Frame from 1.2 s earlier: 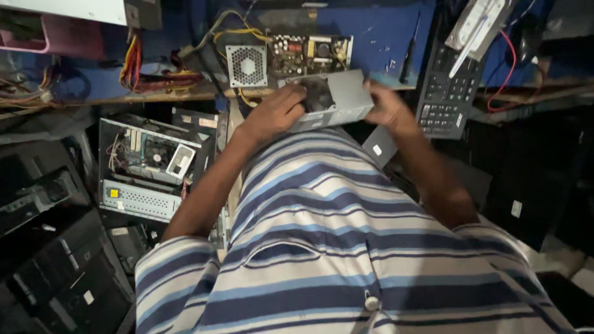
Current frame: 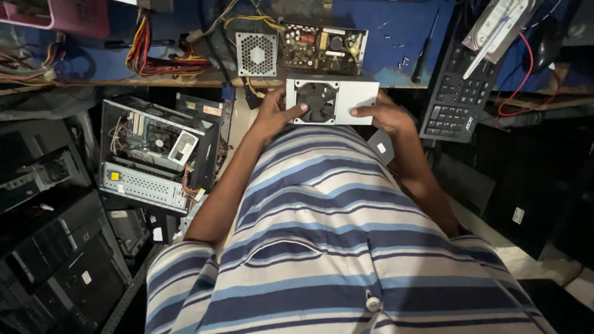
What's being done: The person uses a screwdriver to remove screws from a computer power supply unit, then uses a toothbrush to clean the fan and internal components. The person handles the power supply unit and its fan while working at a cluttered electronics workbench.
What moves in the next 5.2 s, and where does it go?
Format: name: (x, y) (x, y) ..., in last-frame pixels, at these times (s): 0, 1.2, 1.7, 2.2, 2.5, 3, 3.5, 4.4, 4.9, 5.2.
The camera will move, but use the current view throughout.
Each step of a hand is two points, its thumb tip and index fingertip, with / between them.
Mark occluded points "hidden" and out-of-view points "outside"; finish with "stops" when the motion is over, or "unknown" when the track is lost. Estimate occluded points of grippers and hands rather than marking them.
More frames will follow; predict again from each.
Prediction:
grey metal power supply cover with black fan: (332, 101) (333, 100) (328, 104) (327, 112) (327, 111) (322, 105) (324, 104) (325, 104) (323, 101) (322, 97)
square honeycomb metal fan grille: (256, 54) (256, 54) (256, 54) (254, 58) (275, 72) (317, 100) (311, 104) (310, 104) (313, 99) (314, 95)
left hand: (305, 106)/(303, 91) (297, 98)/(296, 92) (293, 99)/(294, 90) (294, 106)/(296, 91) (293, 103)/(294, 91) (291, 96)/(291, 93) (291, 95)/(291, 93) (297, 99)/(296, 88) (298, 92)/(298, 86) (293, 85)/(297, 83)
right hand: (353, 113)/(351, 87) (355, 114)/(351, 90) (373, 75)/(377, 83) (245, 83)/(230, 44) (240, 86)/(220, 35) (325, 129)/(332, 76) (319, 132)/(324, 79) (319, 127)/(326, 78) (306, 127)/(308, 72) (308, 127)/(310, 69)

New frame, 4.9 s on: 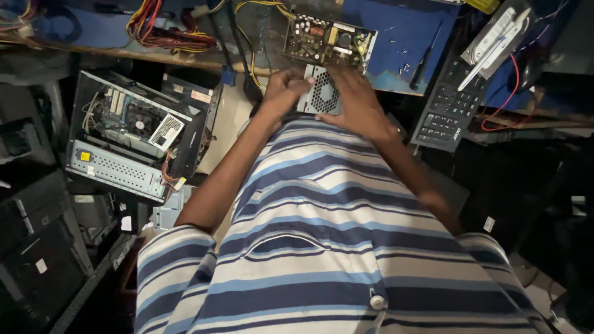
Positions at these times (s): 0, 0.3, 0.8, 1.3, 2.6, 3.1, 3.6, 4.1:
grey metal power supply cover with black fan: (338, 95) (338, 91) (337, 91) (337, 93) (338, 89) (340, 83) (356, 47) (350, 49)
square honeycomb metal fan grille: (326, 92) (327, 88) (328, 88) (331, 86) (328, 85) (324, 80) (337, 45) (333, 47)
left hand: (313, 83)/(312, 77) (309, 75)/(312, 73) (310, 74)/(314, 79) (310, 78)/(312, 80) (310, 74)/(314, 70) (306, 75)/(308, 63) (321, 40)/(321, 29) (317, 40)/(318, 31)
right hand: (318, 119)/(328, 63) (321, 119)/(330, 60) (319, 119)/(330, 62) (318, 101)/(348, 55) (320, 119)/(329, 57) (376, 77)/(408, 55) (379, 54)/(380, 49) (387, 50)/(376, 53)

